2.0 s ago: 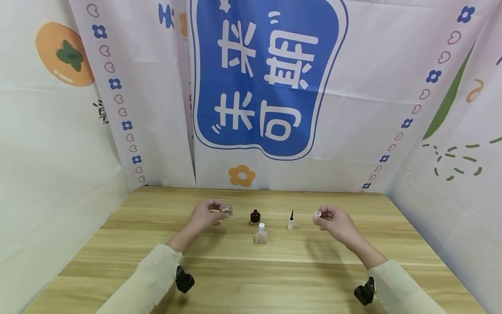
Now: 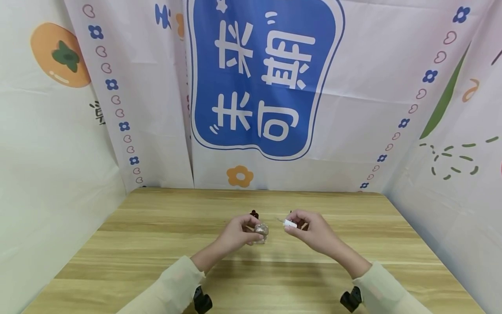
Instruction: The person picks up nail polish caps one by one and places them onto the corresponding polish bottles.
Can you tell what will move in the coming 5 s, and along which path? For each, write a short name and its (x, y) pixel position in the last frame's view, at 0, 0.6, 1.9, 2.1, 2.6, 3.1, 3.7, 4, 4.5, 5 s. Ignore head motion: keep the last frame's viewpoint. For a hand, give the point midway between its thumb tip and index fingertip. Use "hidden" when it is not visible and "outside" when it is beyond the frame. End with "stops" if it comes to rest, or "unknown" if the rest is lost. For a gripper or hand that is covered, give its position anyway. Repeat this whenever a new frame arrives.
clear glass nail polish bottle: (262, 231) (265, 235) (268, 237) stops
white cap with clear brush: (290, 225) (286, 227) (281, 229) (279, 229) (276, 228) (273, 228) stops
left hand: (256, 232) (259, 236) (262, 239) stops
right hand: (278, 226) (274, 230) (270, 232) (269, 231) (265, 232) (263, 234) (263, 233) stops

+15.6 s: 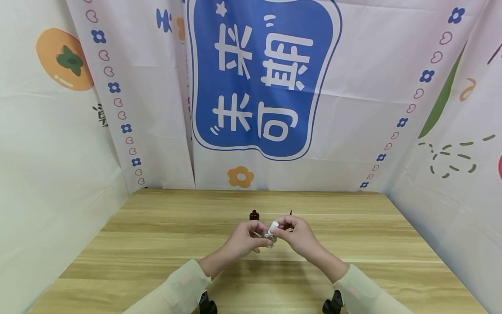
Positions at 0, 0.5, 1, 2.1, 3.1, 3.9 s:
clear glass nail polish bottle: (270, 238) (270, 238) (270, 238) (279, 239) (287, 238) (293, 241)
white cap with clear brush: (274, 227) (274, 227) (275, 227) (282, 229) (290, 229) (295, 231)
left hand: (265, 238) (265, 240) (266, 239) (274, 240) (281, 239) (285, 242)
right hand: (264, 229) (265, 230) (266, 229) (273, 231) (281, 232) (286, 233)

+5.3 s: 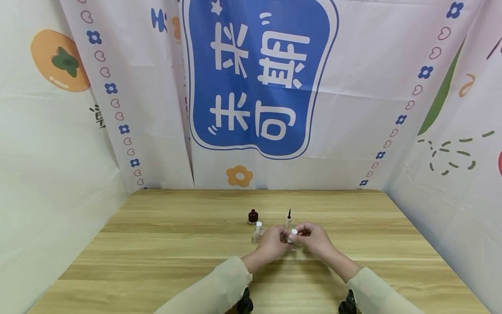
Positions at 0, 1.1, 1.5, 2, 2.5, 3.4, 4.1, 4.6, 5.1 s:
left hand: (285, 243) (284, 241) (283, 234) (276, 219) (253, 204) (246, 214) (247, 218) stops
right hand: (285, 234) (285, 233) (288, 226) (296, 213) (296, 215) (289, 218) (282, 222) stops

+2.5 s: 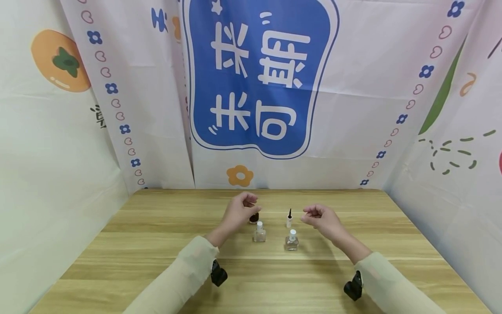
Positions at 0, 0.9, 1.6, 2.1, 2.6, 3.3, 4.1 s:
dark red nail polish bottle: (254, 218) (254, 218) (253, 216) (254, 216) (254, 215) (251, 211) (245, 209)
white cap with dark red brush: (289, 222) (289, 222) (289, 222) (289, 222) (290, 221) (291, 214) (294, 208)
left hand: (253, 203) (246, 214) (248, 217) (248, 218) (248, 218) (246, 215) (240, 212)
right hand: (296, 215) (289, 218) (283, 221) (281, 222) (282, 221) (284, 215) (286, 210)

